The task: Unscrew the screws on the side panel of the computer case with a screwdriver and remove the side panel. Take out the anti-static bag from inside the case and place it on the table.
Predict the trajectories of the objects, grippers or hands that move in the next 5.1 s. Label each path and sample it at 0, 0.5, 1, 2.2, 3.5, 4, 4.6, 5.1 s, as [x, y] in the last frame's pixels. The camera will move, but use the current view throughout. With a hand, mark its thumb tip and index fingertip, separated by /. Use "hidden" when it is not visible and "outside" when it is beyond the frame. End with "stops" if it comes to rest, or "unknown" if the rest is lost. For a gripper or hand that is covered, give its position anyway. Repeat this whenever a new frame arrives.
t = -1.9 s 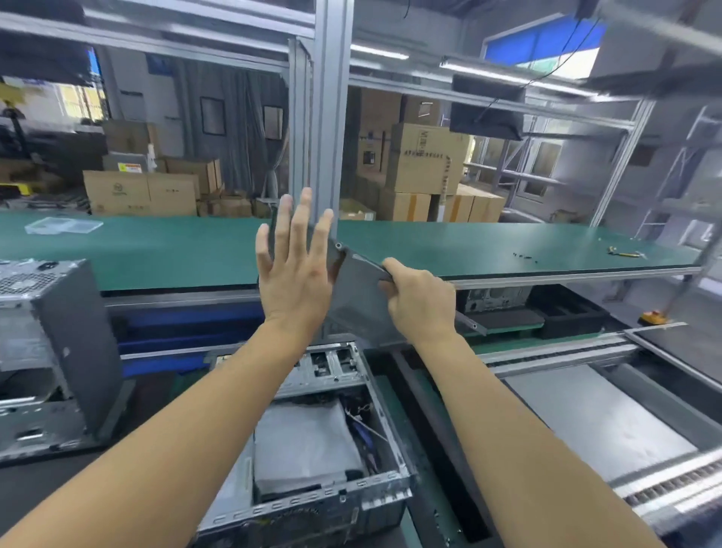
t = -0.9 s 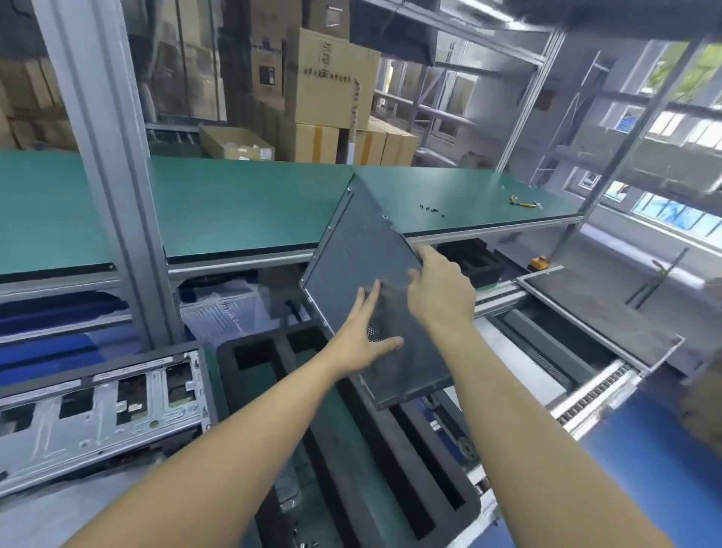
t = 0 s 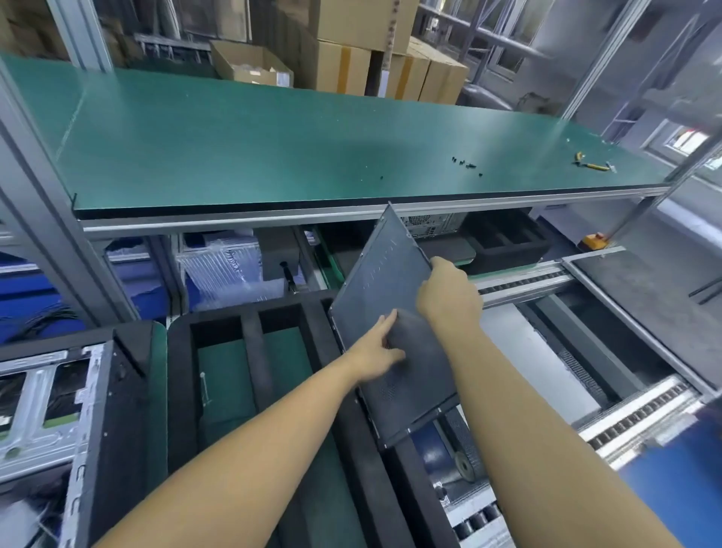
white anti-static bag: [17, 525] [17, 525] [17, 525] outside outside hidden hidden hidden
left hand: [403, 356]/[393, 311] [387, 375]/[384, 336] [272, 350]/[280, 341] outside outside unknown
right hand: [433, 284]/[430, 277] [420, 289]/[418, 277] [293, 323]/[286, 305] outside outside unknown

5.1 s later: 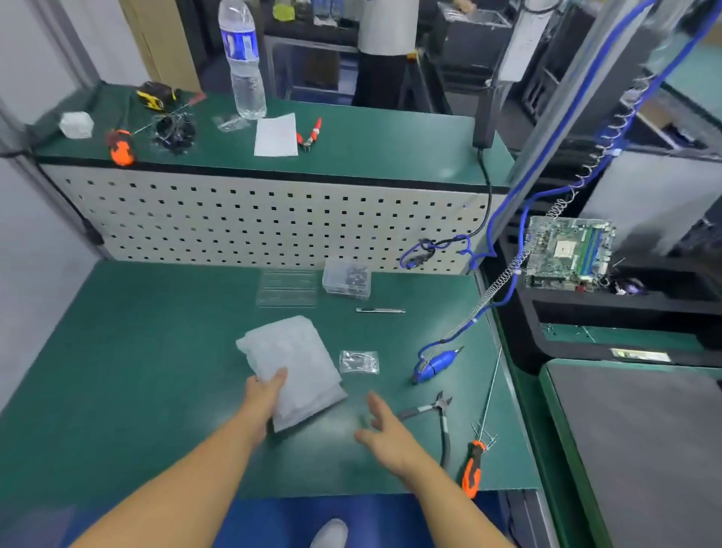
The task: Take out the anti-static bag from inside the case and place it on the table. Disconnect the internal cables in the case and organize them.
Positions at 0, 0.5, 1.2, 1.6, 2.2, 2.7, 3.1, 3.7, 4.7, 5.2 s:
white anti-static bag: [291, 367] [277, 357] stops
left hand: [286, 368]/[278, 372] [380, 393]/[384, 396] outside outside outside outside outside outside outside outside
right hand: [358, 435]/[369, 393] [424, 436]/[422, 413] outside outside outside unknown

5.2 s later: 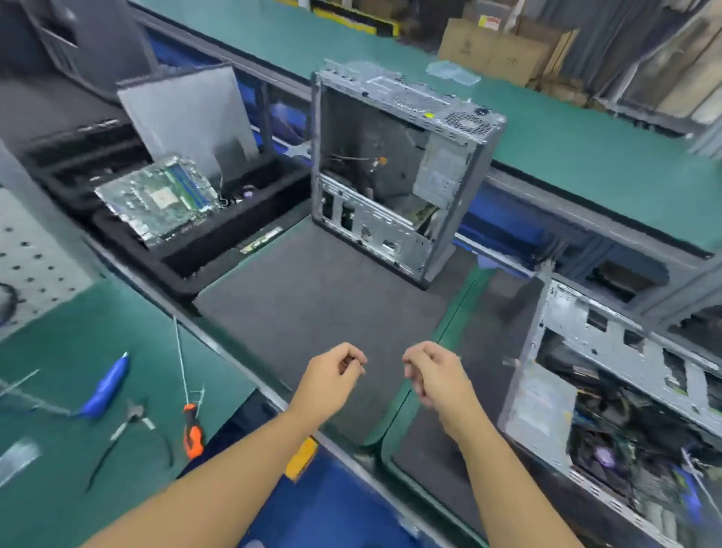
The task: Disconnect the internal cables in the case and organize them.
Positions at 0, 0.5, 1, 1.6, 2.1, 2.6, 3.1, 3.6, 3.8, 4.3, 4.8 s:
gray-handled cutting pliers: [133, 427] [133, 427] [137, 425] [337, 336] [675, 424] outside [718, 496] [717, 495] [716, 493] [695, 489] [682, 490]
white zip tie: [697, 477] [697, 477] [697, 477] [697, 477] [697, 477] [686, 468] [675, 460] [673, 457] [658, 414] [645, 409] [643, 407]
left hand: [352, 365]/[365, 366] [139, 428]/[87, 439] [169, 452]/[114, 449] [331, 368]/[345, 337] [639, 407]/[619, 373] [665, 440]/[662, 428] [681, 454]/[677, 449] [678, 440]/[684, 453] [675, 436]/[690, 456] [672, 439]/[683, 460] [669, 441]/[686, 462]
right hand: [409, 356]/[404, 365] [204, 409]/[198, 417] [217, 412]/[206, 421] [305, 359]/[326, 333] [655, 446]/[629, 394] outside/[697, 485] [716, 514]/[675, 487] outside/[673, 490] outside/[675, 492] [698, 517]/[658, 486] [655, 489]/[663, 490]

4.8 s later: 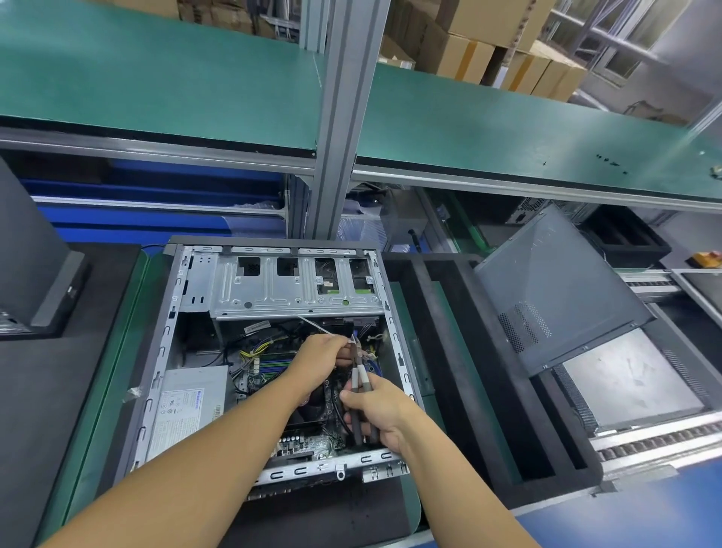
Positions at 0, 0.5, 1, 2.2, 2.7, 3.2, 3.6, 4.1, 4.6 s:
gray-handled cutting pliers: [359, 379] [356, 378] [363, 357] outside outside outside outside outside outside
white zip tie: [315, 325] [313, 325] [298, 326] outside outside hidden hidden hidden hidden
left hand: [343, 340]/[359, 349] [339, 340]/[356, 349] [317, 338]/[332, 342] outside outside outside outside outside outside
right hand: [341, 395]/[346, 392] [343, 396]/[348, 393] [352, 395]/[340, 356] outside outside outside outside outside outside

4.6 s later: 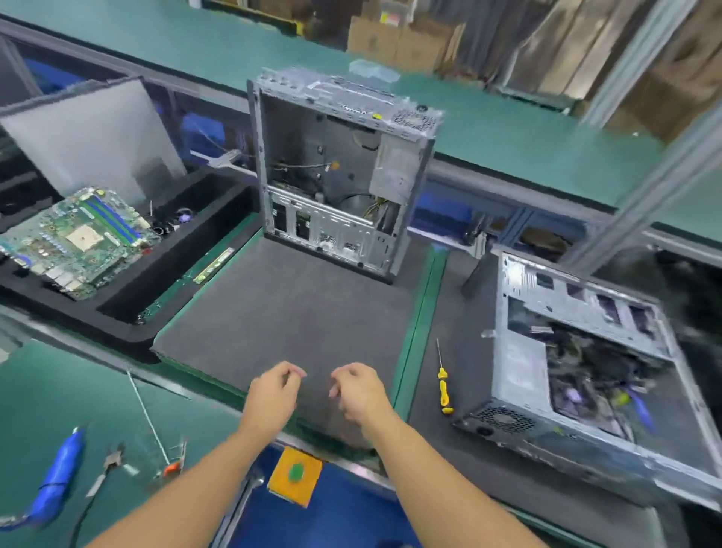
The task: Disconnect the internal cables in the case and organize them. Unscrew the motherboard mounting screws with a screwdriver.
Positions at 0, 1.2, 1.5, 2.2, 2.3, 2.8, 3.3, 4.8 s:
left hand: [294, 375]/[305, 382] [401, 375]/[412, 376] [412, 361]/[426, 360] [570, 339]/[593, 343] [586, 349]/[605, 352] [623, 356]/[626, 328] [658, 367]/[646, 331] [597, 355]/[640, 331]
right hand: [340, 374]/[330, 380] [423, 408]/[422, 391] [431, 395]/[431, 375] [621, 353]/[624, 356] [642, 367]/[646, 375] [655, 363]/[641, 369] [659, 363]/[636, 369] [623, 373]/[624, 380]

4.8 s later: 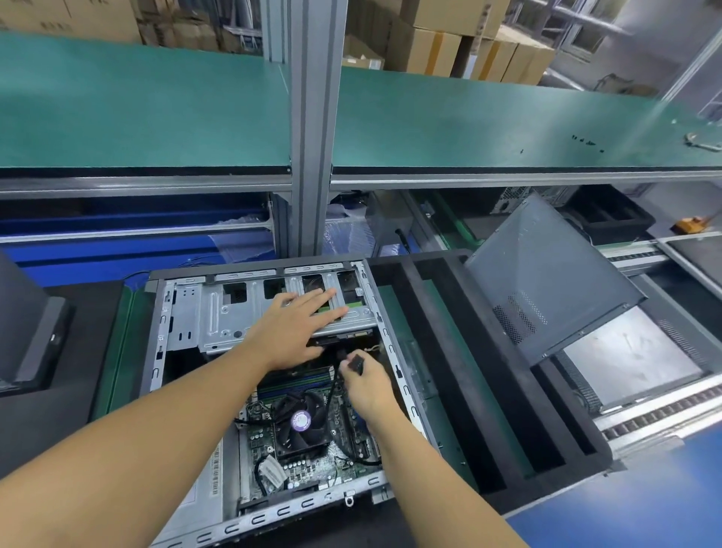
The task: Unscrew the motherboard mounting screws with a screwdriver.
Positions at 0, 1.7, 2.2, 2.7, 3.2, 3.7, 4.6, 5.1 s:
blue SATA cable: hidden [352, 388] [339, 392] [350, 400] [360, 388] [361, 394] [433, 320] [485, 333]
black SATA cable: [342, 367] [297, 353] [308, 344] stops
left hand: [321, 347]/[345, 303] [315, 393]/[304, 392] [324, 393]/[303, 389] [336, 414]/[304, 376] [332, 447]/[308, 384] [334, 445]/[304, 386] [425, 316]/[425, 345] [464, 358]/[469, 358]
right hand: [343, 360]/[343, 371] [360, 380]/[358, 381] [347, 369]/[351, 368] [353, 368]/[345, 373] [356, 361]/[352, 360] [342, 344]/[339, 356] [429, 335]/[421, 310] [491, 342]/[483, 334]

